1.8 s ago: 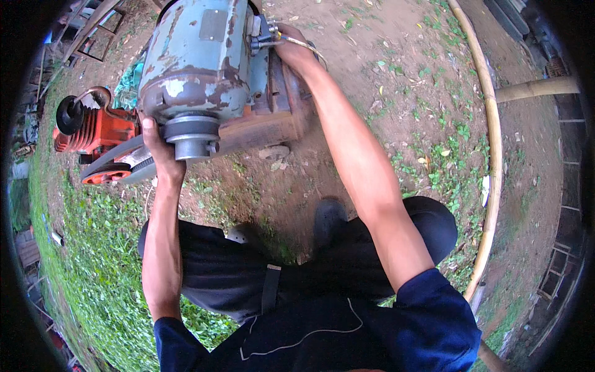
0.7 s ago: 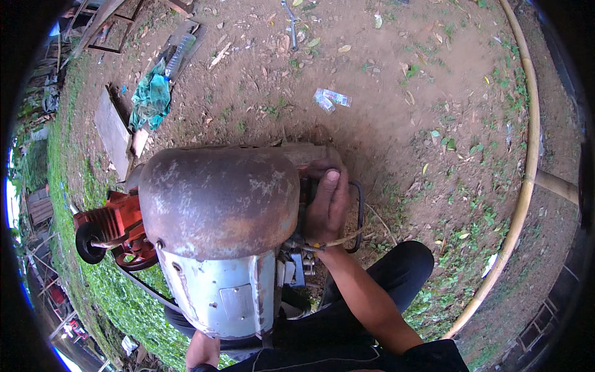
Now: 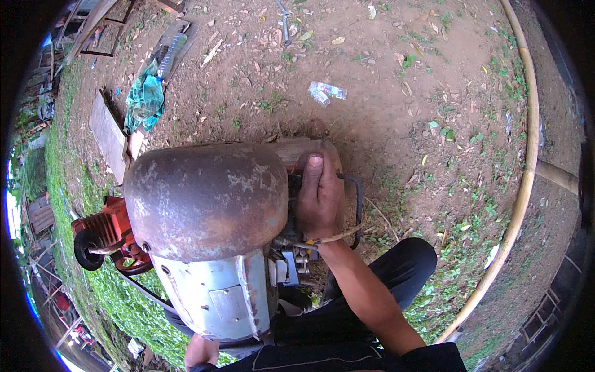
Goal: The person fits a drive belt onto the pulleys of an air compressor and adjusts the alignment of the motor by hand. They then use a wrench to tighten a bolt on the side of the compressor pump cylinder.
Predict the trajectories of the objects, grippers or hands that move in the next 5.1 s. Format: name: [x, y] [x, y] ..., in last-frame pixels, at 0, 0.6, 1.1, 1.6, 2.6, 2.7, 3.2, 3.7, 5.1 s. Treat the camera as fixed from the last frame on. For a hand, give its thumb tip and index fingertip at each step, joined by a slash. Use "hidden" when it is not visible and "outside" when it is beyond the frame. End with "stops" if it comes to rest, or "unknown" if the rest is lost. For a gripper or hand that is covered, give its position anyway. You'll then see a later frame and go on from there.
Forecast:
blue-grey electric motor: [209, 237] [224, 218] [263, 188] [301, 188] [329, 204] [334, 208] [337, 215] [331, 202] [230, 178]
black drive belt: [146, 292] [165, 302] [177, 315] stops
left hand: [196, 299]/[190, 268] [200, 305]/[184, 253] [245, 305]/[186, 239] [214, 250]/[204, 222] [203, 143]/[226, 146] [207, 142]/[230, 149] [201, 142]/[227, 163] [201, 140]/[230, 159] [193, 201]/[215, 187]
right hand: [314, 156]/[303, 165] [314, 145]/[305, 153] [334, 169]/[332, 158] [356, 209]/[356, 196] [380, 268]/[386, 254] [380, 269]/[387, 255] [383, 269]/[391, 254] [376, 255]/[384, 237] [299, 238]/[313, 208]

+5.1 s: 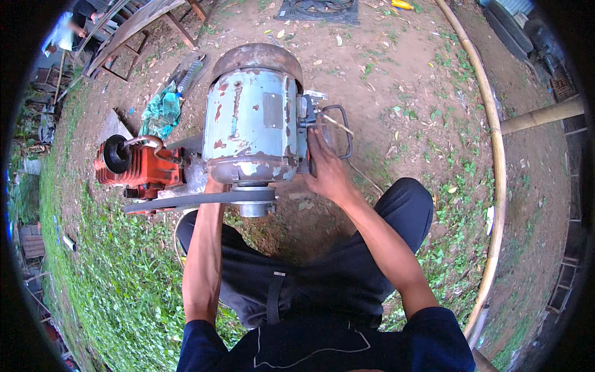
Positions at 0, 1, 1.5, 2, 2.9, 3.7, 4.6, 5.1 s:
blue-grey electric motor: [255, 119] [254, 119] [255, 116] [254, 121] [248, 129] [252, 115] [258, 122] [258, 122]
left hand: [219, 145]/[236, 143] [178, 121]/[199, 106] [187, 123]/[212, 101] [193, 123]/[223, 107] [190, 153]/[213, 142] [186, 182]/[206, 173] [249, 293]/[261, 302] outside
right hand: [306, 168]/[315, 129] [312, 168]/[319, 129] [312, 167]/[318, 128] [316, 171]/[317, 130] [363, 104]/[353, 115] [305, 125]/[299, 111] [381, 254]/[375, 287] [522, 47]/[520, 81]

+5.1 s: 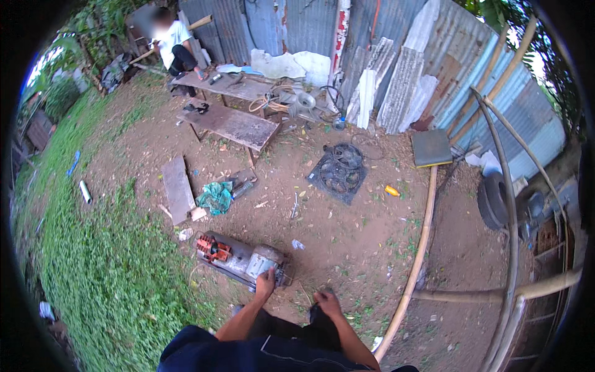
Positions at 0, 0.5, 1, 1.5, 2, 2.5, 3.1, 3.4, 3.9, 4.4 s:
small metal bolt: hidden hidden hidden hidden hidden [267, 145] [247, 178] [236, 196] [219, 228] [208, 244]
left hand: [274, 266]/[274, 278] [306, 248]/[310, 255] [293, 187]/[300, 201] [257, 189]/[257, 192] [289, 173]/[293, 176] [301, 161]/[305, 163] [289, 160]/[292, 161] [279, 180]/[282, 179] [243, 220]/[247, 221] [242, 224]/[237, 232]
right hand: [314, 292]/[315, 296] [342, 245]/[340, 248] [306, 189]/[307, 194] [274, 152]/[276, 155] [275, 145]/[277, 145] [267, 145]/[266, 143] [269, 165]/[269, 165] [258, 185]/[258, 186] [218, 228]/[218, 229] [208, 242]/[206, 243]

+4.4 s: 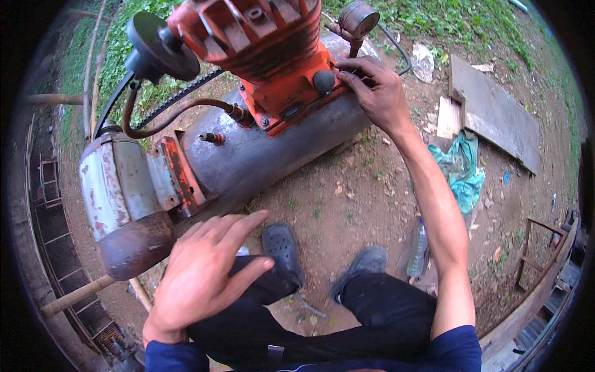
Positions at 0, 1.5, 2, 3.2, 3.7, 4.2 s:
left hand: [270, 268]/[262, 217] [343, 243]/[343, 206] [343, 239]/[343, 202] [346, 238]/[346, 202] [348, 236]/[340, 205] [348, 239]/[345, 202]

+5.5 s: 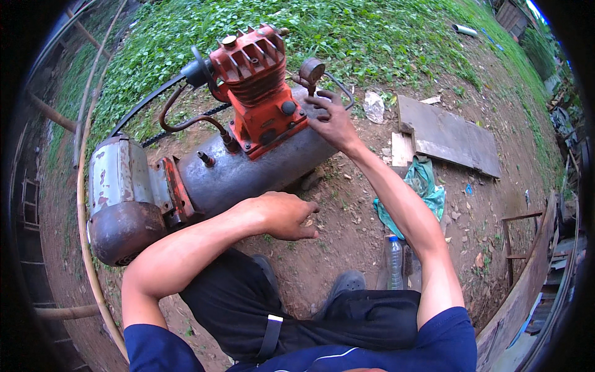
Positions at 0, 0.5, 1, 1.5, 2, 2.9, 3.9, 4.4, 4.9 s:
long combination wrench: hidden hidden hidden hidden hidden [497, 334] [491, 330] [498, 313] [489, 227]
bunch of small wrenches: hidden hidden hidden [288, 336] [288, 336] [330, 334] [484, 350] [481, 347] [527, 318]
left hand: [317, 236]/[313, 209] [320, 227]/[316, 200] [295, 227]/[290, 200] [275, 261]/[269, 256] [292, 318]/[295, 312] [300, 317]/[299, 312] [492, 323]/[502, 314] [491, 315]/[487, 306] [499, 216]/[484, 205]
right hand: [307, 119]/[304, 102] [298, 113]/[302, 104] [300, 108]/[301, 104] [299, 216]/[306, 208] [300, 327]/[304, 323] [327, 325]/[333, 323] [476, 353]/[486, 344] [473, 352]/[486, 343] [518, 325]/[530, 317]

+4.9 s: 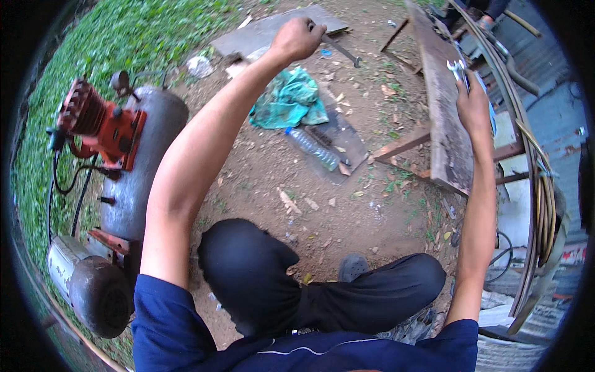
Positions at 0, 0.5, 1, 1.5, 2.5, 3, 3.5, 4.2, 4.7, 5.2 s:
long combination wrench: [337, 46] [234, 98] [213, 145] [168, 132] [156, 92] [156, 113] [159, 121] [155, 130] [157, 94] [156, 89]
bunch of small wrenches: [459, 73] [286, 74] [278, 108] [275, 106] [268, 101] stops
left hand: [325, 28]/[311, 36] [218, 66]/[221, 80] [193, 124]/[196, 139] [157, 123]/[162, 137] [169, 138]/[150, 133] [160, 138]/[147, 137] [145, 141]/[137, 134] [139, 141]/[135, 126] [150, 139]/[141, 124] [152, 134]/[137, 128]
right hand: [455, 81]/[460, 68] [275, 84]/[288, 79] [277, 106]/[277, 104] [190, 133]/[186, 136] [162, 87]/[163, 84] [172, 116]/[172, 115] [167, 125]/[166, 127] [164, 139]/[165, 141] [167, 90]/[172, 86] [163, 78]/[173, 76]

